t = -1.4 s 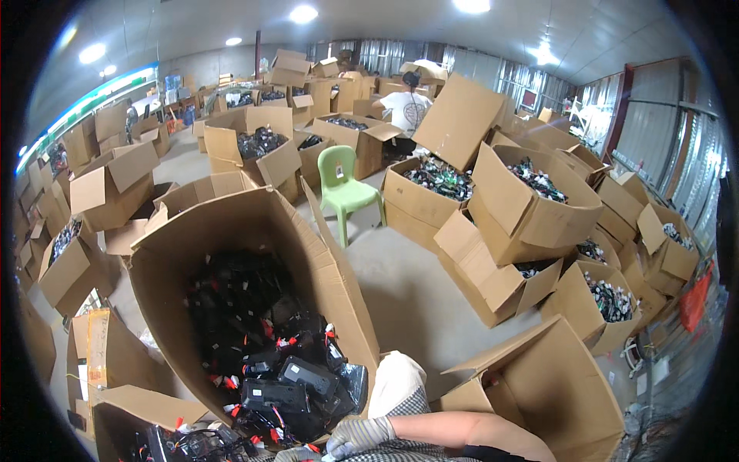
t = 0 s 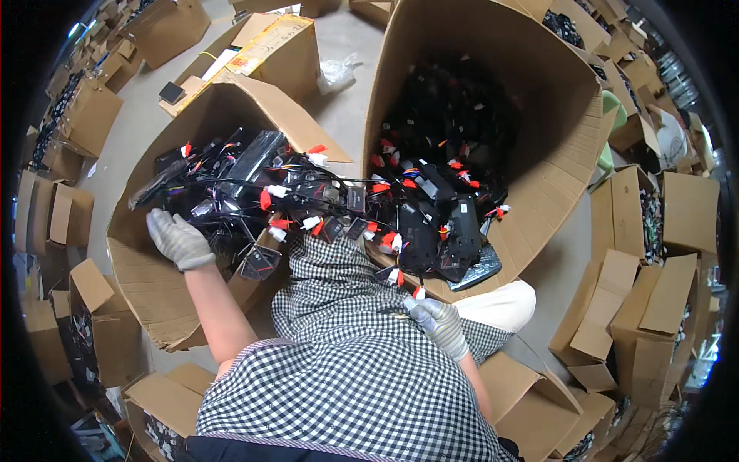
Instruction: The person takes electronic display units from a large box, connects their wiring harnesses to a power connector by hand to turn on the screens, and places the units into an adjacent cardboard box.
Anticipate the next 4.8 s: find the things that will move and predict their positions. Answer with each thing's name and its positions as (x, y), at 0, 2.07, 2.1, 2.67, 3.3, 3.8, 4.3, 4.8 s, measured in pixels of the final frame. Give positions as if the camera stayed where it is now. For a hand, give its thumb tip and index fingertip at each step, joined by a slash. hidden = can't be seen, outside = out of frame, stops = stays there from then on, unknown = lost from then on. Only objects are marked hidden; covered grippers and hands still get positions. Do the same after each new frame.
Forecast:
white power connector with lead: (410, 304) (410, 338) (410, 338) (413, 322) (414, 345) (476, 319) (456, 322) (435, 323)
black display unit with harness 1: (159, 185) (207, 191) (207, 191) hidden hidden hidden hidden hidden
black display unit with harness 2: (463, 234) (448, 265) (454, 263) (176, 220) (176, 234) stops
left hand: (176, 211)/(172, 206) (436, 262)/(445, 256) (439, 260)/(448, 253) (191, 180)/(203, 161) (448, 298)/(448, 288) (456, 315)/(467, 299) (443, 321)/(443, 316) (416, 323)/(420, 310)
right hand: (412, 309)/(410, 304) (411, 343)/(400, 340) (412, 343)/(401, 340) (420, 326)/(408, 333) (419, 351)/(408, 352) (484, 326)/(463, 326) (469, 328)/(455, 335) (436, 322)/(426, 324)

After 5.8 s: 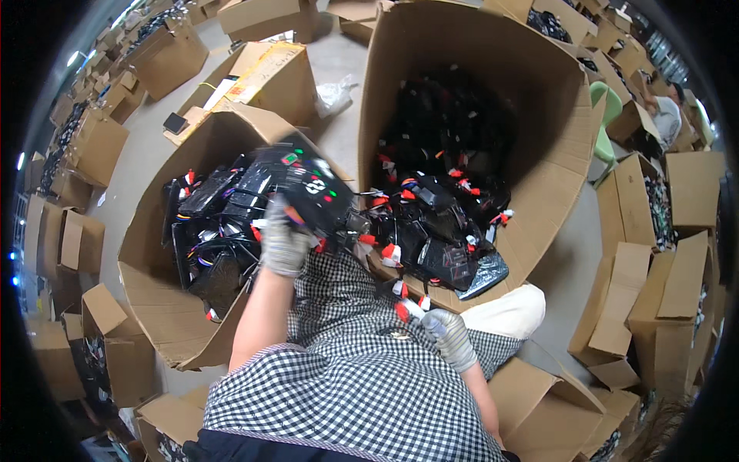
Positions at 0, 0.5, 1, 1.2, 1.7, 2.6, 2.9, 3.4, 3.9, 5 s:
white power connector with lead: (420, 314) (416, 310) (416, 315) (431, 320) (445, 314) (396, 321) (397, 324) (392, 310) (403, 309) (418, 308)
black display unit with harness 3: (306, 185) (216, 191) (216, 191) (216, 191) (216, 191) hidden hidden hidden hidden hidden
black display unit with harness 4: hidden hidden hidden (452, 229) (451, 245) (440, 253) (409, 260) (127, 251) (209, 191) (209, 191)
left hand: (280, 191)/(298, 183) (388, 205)/(393, 197) (424, 224)/(411, 219) (441, 275)/(437, 261) (425, 328)/(435, 292) (468, 230)/(466, 225) (440, 256)/(440, 242) (137, 221)/(152, 194) (374, 243)/(390, 229) (401, 307)/(412, 287)
right hand: (426, 318)/(417, 325) (419, 313)/(415, 321) (420, 318)/(415, 322) (432, 321)/(426, 322) (450, 317)/(439, 322) (403, 326)/(398, 328) (402, 329)/(386, 322) (405, 319)/(398, 310) (407, 313)/(403, 314) (426, 312)/(413, 326)

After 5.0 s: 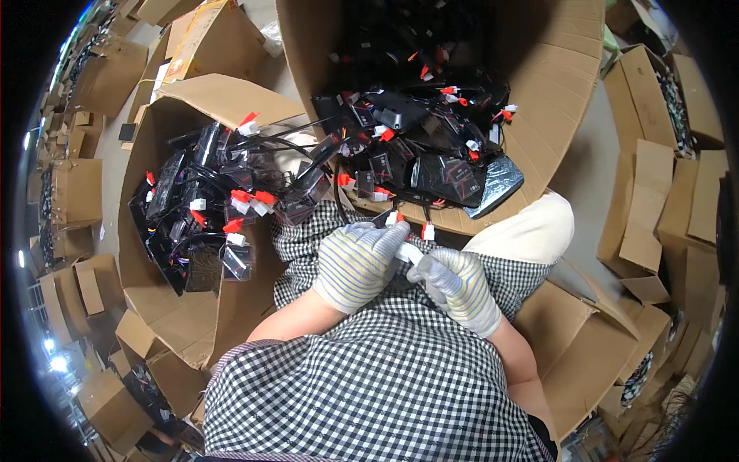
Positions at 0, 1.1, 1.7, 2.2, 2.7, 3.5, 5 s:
white power connector with lead: (413, 255) (516, 237) (528, 226) (447, 218) (436, 209) (438, 239) (400, 257)
black display unit with harness 5: (337, 119) (371, 115) (345, 117) (210, 179) (171, 247) (175, 260) (175, 260)
left hand: (396, 253)/(403, 226) (341, 122)/(359, 112) (340, 130)/(350, 113) (232, 161)/(215, 143) (129, 248)/(127, 236) (357, 140)/(356, 134) (385, 239)/(391, 241)
right hand: (423, 262)/(413, 277) (512, 229)/(504, 241) (545, 235)/(521, 241) (454, 223)/(445, 236) (438, 213)/(437, 223) (440, 236)/(435, 244) (421, 257)/(410, 246)

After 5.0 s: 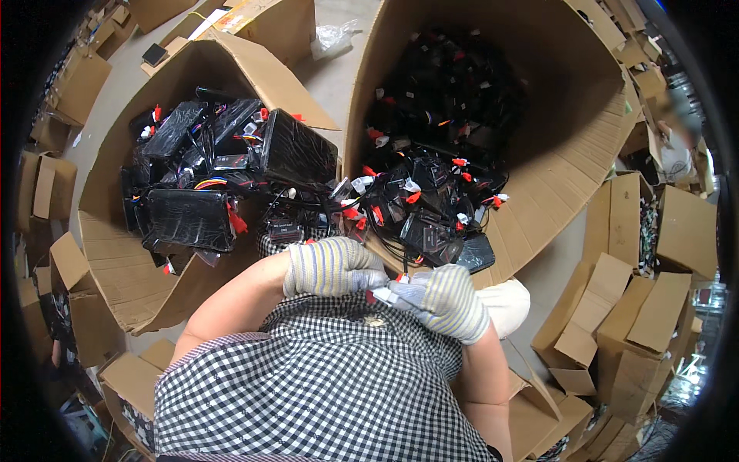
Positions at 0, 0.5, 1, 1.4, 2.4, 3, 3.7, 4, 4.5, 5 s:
white power connector with lead: (385, 296) (352, 320) (377, 276) (376, 275) (442, 256) (404, 272) (418, 286) (445, 306) (401, 315) (480, 315)
black display unit with harness 6: (300, 150) (300, 149) (71, 154) (192, 199) stops
left hand: (380, 276)/(379, 279) (293, 141)/(257, 107) (70, 194)/(77, 178) (325, 175)/(336, 153) (383, 218)/(393, 189) (325, 229)/(319, 222) (380, 325)/(402, 303) (389, 302)/(399, 287) (376, 314)/(389, 296) (427, 319)/(448, 288)
right hand: (404, 301)/(398, 288) (356, 326)/(351, 315) (374, 285)/(373, 278) (376, 284)/(376, 277) (442, 261)/(432, 262) (410, 285)/(405, 277) (435, 312)/(427, 306) (464, 311)/(447, 311) (414, 314)/(401, 330) (474, 330)/(459, 325)

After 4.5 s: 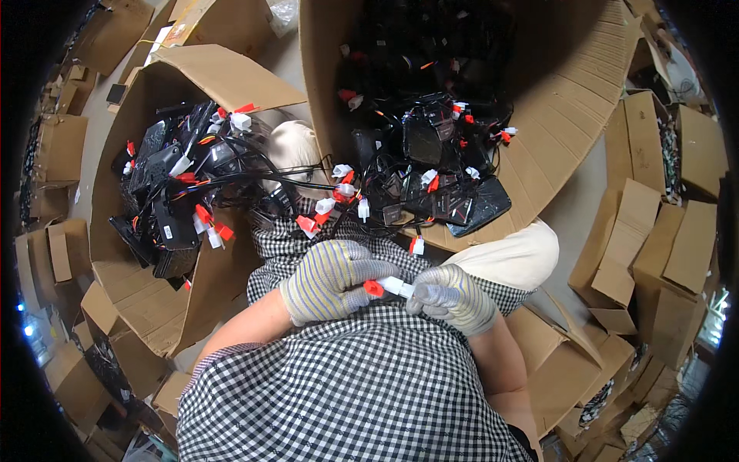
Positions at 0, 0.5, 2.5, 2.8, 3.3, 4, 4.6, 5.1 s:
white power connector with lead: (408, 291) (500, 278) (437, 245) (437, 244) (428, 273) (393, 325) (394, 297) (395, 273)
black display unit with harness 8: (442, 202) (442, 202) (442, 202) (442, 202) (442, 202) (436, 198) (254, 183) (222, 158)
left hand: (379, 294)/(392, 271) (431, 297)/(452, 256) (361, 142)/(347, 118) (372, 138)/(362, 119) (415, 285)/(420, 265) (404, 182)/(395, 181) (207, 223)/(198, 196) (246, 198)/(249, 181)
right hand: (419, 289)/(412, 307) (493, 297)/(477, 291) (443, 250)/(440, 255) (439, 251)/(437, 257) (433, 284)/(431, 277) (406, 335)/(396, 331) (405, 300)/(398, 301) (400, 278)/(397, 280)

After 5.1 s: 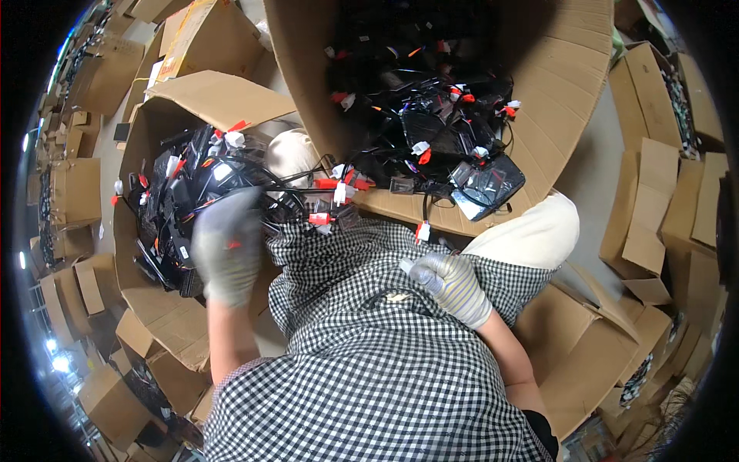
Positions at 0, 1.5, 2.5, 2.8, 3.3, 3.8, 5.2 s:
white power connector with lead: (408, 266) (420, 256) (418, 237) (410, 235) (408, 236) (449, 239) (453, 312)
long black display unit with harness: hidden (400, 115) (334, 143) (87, 346) (161, 239) (178, 219) (178, 219)
small black display unit with harness: hidden hidden (396, 191) (396, 191) (396, 191) (435, 208) (466, 192)
black display unit with harness 9: hidden (346, 109) (346, 109) (346, 109) (346, 109) (346, 109) (396, 160)
left hand: (249, 211)/(249, 195) (427, 273)/(420, 254) (299, 153)/(287, 135) (100, 319)/(93, 271) (160, 221)/(159, 198) (389, 198)/(389, 182) (383, 131)/(358, 118)
right hand: (412, 270)/(413, 272) (430, 247)/(436, 271) (430, 243)/(426, 254) (417, 238)/(414, 247) (411, 241)/(410, 244) (456, 246)/(448, 254) (453, 330)/(444, 324)

